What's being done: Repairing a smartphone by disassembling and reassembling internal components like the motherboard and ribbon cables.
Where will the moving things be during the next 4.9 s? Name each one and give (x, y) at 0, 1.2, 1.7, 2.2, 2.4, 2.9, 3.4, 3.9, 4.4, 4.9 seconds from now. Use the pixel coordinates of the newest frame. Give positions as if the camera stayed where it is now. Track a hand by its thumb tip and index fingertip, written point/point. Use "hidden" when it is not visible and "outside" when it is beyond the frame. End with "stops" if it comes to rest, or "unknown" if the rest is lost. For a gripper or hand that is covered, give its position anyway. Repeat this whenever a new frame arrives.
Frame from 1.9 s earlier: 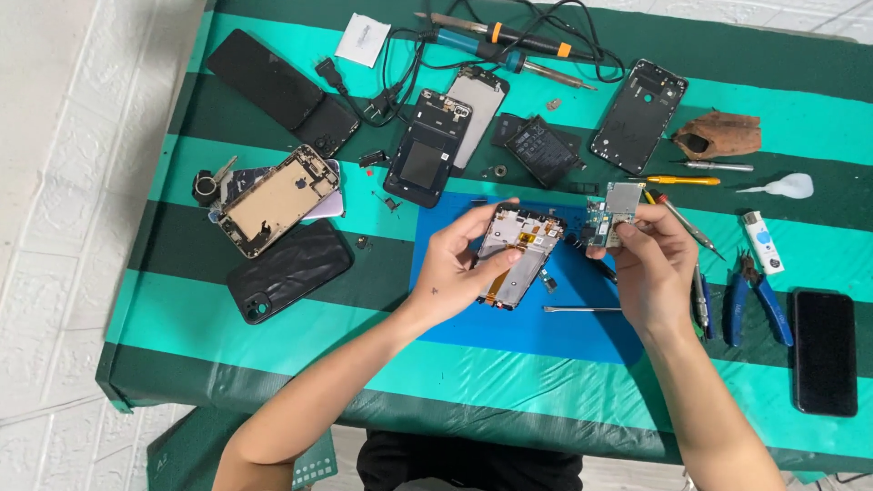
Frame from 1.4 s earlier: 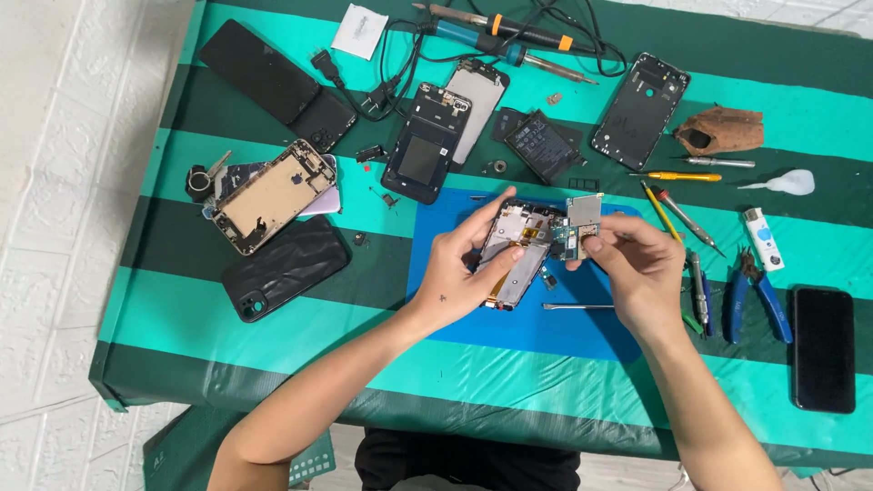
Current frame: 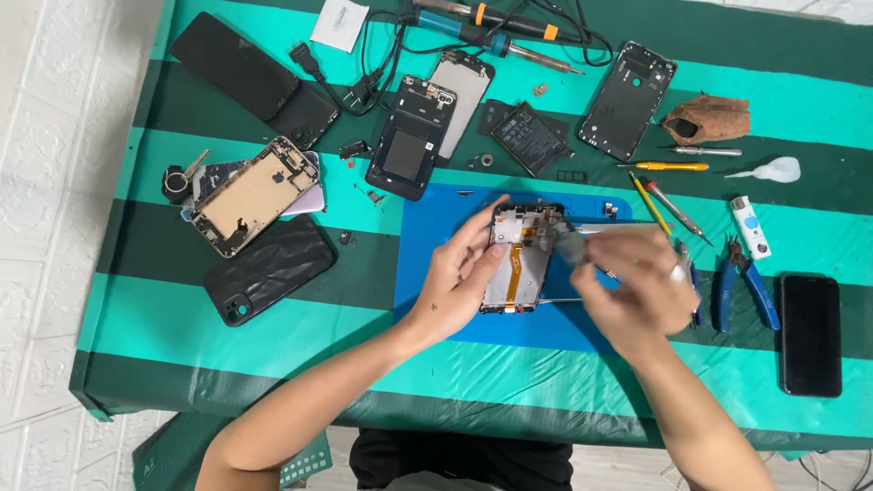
opened phone chassis with orange ribbon cable: (520, 258) (526, 273) (517, 277) (514, 274) (514, 274) (526, 274) (527, 276) (537, 289) (532, 284) (436, 258)
phone motherboard with metal shields: (565, 245) (536, 245) (531, 243) (528, 236) (529, 238) (536, 249) (535, 266) (544, 288) (541, 268) (463, 236)
left hand: (502, 246)/(508, 195) (500, 255)/(521, 201) (500, 250)/(520, 196) (491, 247)/(504, 199) (494, 249)/(508, 200) (500, 258)/(525, 207) (503, 262)/(533, 235) (512, 282)/(540, 263) (512, 276)/(531, 239) (446, 232)/(457, 210)
right hand: (579, 245)/(585, 254) (551, 262)/(541, 268) (551, 266)/(537, 265) (554, 255)/(531, 256) (553, 254)/(531, 256) (556, 245)/(558, 223) (551, 266)/(558, 248) (544, 278)/(548, 270) (540, 275)/(544, 246) (586, 246)/(582, 238)

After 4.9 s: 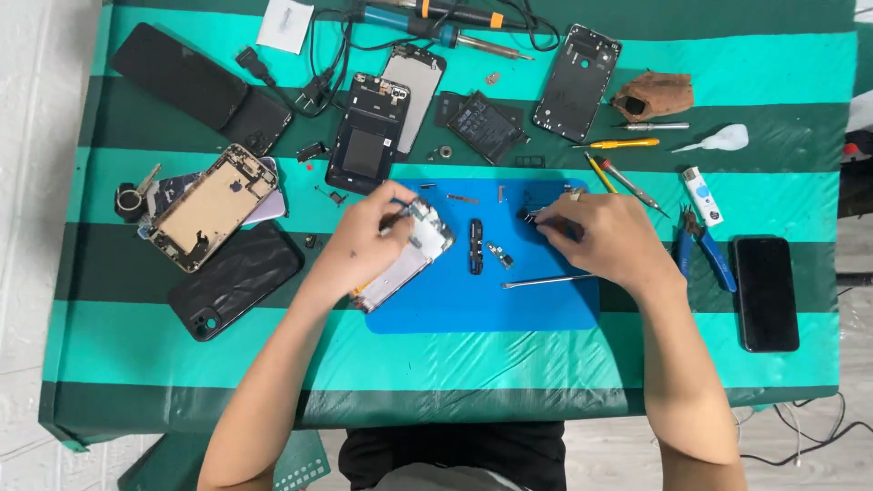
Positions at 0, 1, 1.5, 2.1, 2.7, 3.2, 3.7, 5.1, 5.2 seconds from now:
opened phone chassis with orange ribbon cable: (402, 254) (420, 270) (415, 272) (412, 273) (423, 267) (434, 273) (462, 261) (436, 260) (431, 261)
phone motherboard with metal shields: (427, 229) (448, 264) (449, 267) (445, 266) (452, 265) (458, 272) (489, 262) (465, 257) (462, 259)
black precision screwdriver: (557, 225) (534, 206) (520, 207) (542, 188) (545, 186) (545, 189) (600, 188) (613, 168) (604, 170)
left hand: (410, 227)/(419, 204) (437, 247)/(449, 234) (439, 251)/(446, 239) (426, 231)/(442, 224) (432, 303)/(448, 239) (441, 306)/(452, 246) (466, 292)/(489, 238) (452, 290)/(462, 235) (452, 291)/(458, 243)
right hand: (547, 228)/(542, 220) (518, 214)/(520, 181) (508, 216)/(505, 186) (532, 195)/(575, 166) (535, 190)/(572, 159) (528, 190)/(567, 156) (590, 189)/(633, 176) (616, 167)/(653, 129) (602, 172)/(638, 133)

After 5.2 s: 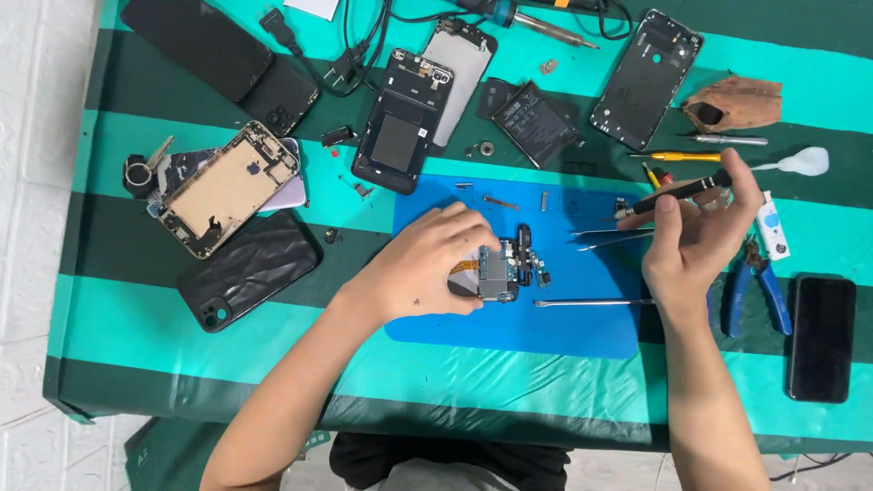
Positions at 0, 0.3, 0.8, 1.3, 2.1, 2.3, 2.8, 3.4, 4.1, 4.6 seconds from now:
black precision screwdriver: (674, 194) (674, 193) (626, 179) (566, 180) (571, 217) (563, 223) (566, 225) (560, 229) (558, 236) (579, 231)
left hand: (480, 303)/(493, 253) (481, 305)/(489, 266) (490, 297)/(486, 271) (495, 304)/(490, 266) (498, 252)/(486, 228) (497, 256)/(488, 236) (482, 245)/(491, 242) (479, 243)/(490, 242) (489, 253)/(498, 254) (515, 286)/(510, 245)
right hand: (671, 196)/(724, 157) (670, 194)/(727, 155) (598, 184)/(687, 130) (553, 190)/(612, 142) (555, 224)/(624, 171) (540, 229)/(610, 175) (546, 229)/(614, 177) (541, 231)/(605, 181) (525, 246)/(616, 183) (539, 250)/(646, 189)

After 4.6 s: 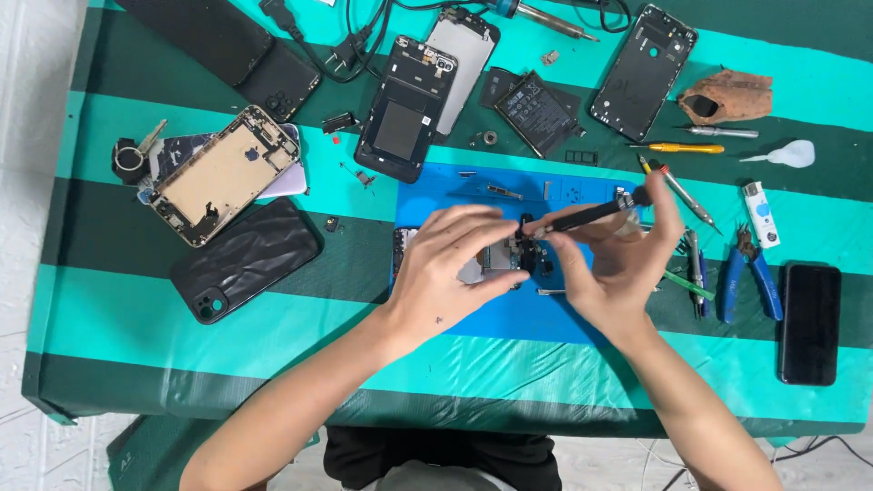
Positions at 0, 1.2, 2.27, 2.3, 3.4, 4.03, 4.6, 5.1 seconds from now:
black precision screwdriver: (587, 215) (557, 213) (529, 217) (529, 217) (508, 227) (508, 222) stops
left hand: (522, 272)/(517, 231) (487, 291)/(479, 241) (485, 296)/(472, 241) (485, 296)/(471, 241) (487, 295)/(468, 244) (483, 299)/(469, 243) stops
right hand: (545, 237)/(655, 171) (537, 236)/(603, 180) (516, 230)/(567, 181) (516, 230)/(566, 183) (489, 232)/(504, 212) (483, 227)/(504, 207) (486, 225)/(506, 207) (498, 222)/(508, 201)

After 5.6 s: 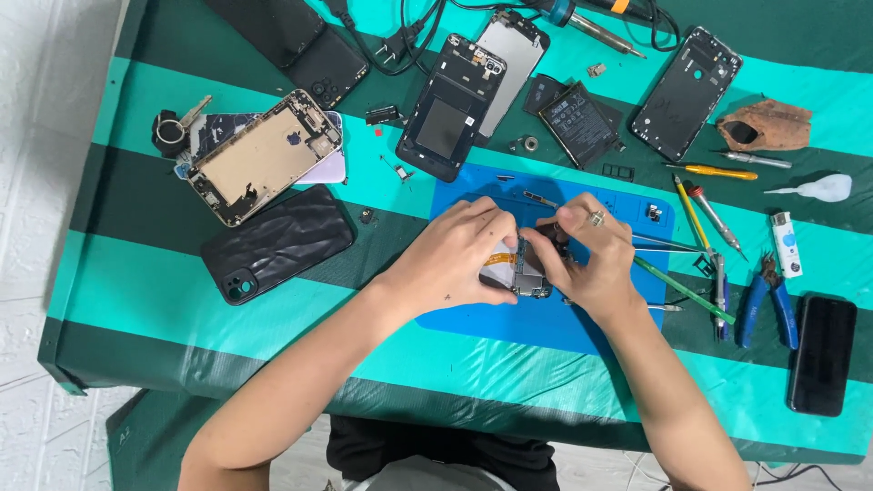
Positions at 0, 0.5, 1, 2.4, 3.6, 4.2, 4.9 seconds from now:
black precision screwdriver: (550, 229) (548, 231) (706, 206) (632, 219) (563, 231) (591, 244) (597, 261)
left hand: (510, 303)/(506, 247) (501, 306)/(507, 247) (504, 299)/(519, 242) (496, 293)/(539, 253) (493, 299)/(509, 190) (508, 228)/(524, 197) (529, 245)/(541, 222)
right hand: (528, 232)/(559, 211) (529, 228)/(546, 218) (688, 202)/(739, 173) (624, 223)/(633, 219) (560, 237)/(559, 232) (589, 250)/(594, 239) (608, 264)/(608, 254)

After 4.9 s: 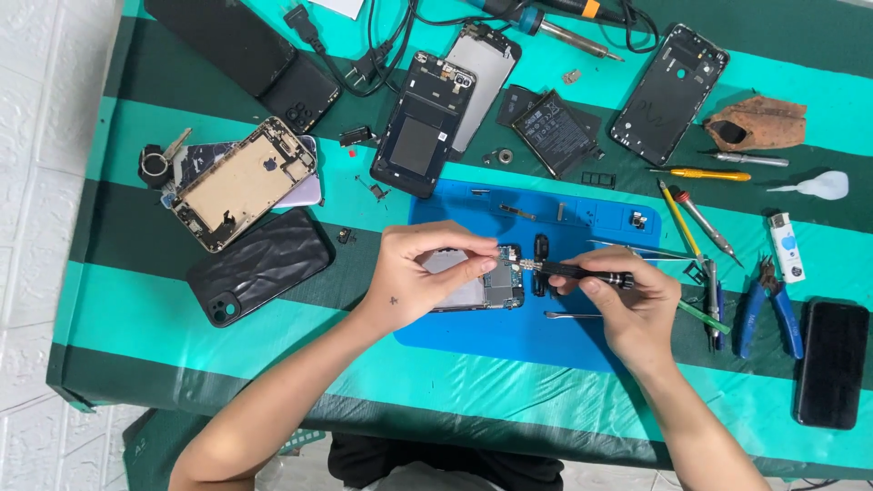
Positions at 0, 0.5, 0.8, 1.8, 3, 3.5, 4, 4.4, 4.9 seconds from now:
black precision screwdriver: (576, 273) (574, 277) (570, 276) (594, 244) (567, 262) (562, 260) (544, 255) hidden hidden
left hand: (495, 263)/(502, 241) (496, 272)/(499, 259) (496, 271)/(501, 264) (522, 282)/(512, 251) (514, 309)/(509, 273) stops
right hand: (587, 277)/(587, 265) (581, 280)/(581, 269) (577, 275)/(572, 268) (582, 249)/(660, 200) (542, 265)/(593, 232) (534, 264)/(577, 233) (533, 264)/(545, 237) (535, 262)/(516, 250) (527, 265)/(529, 251)

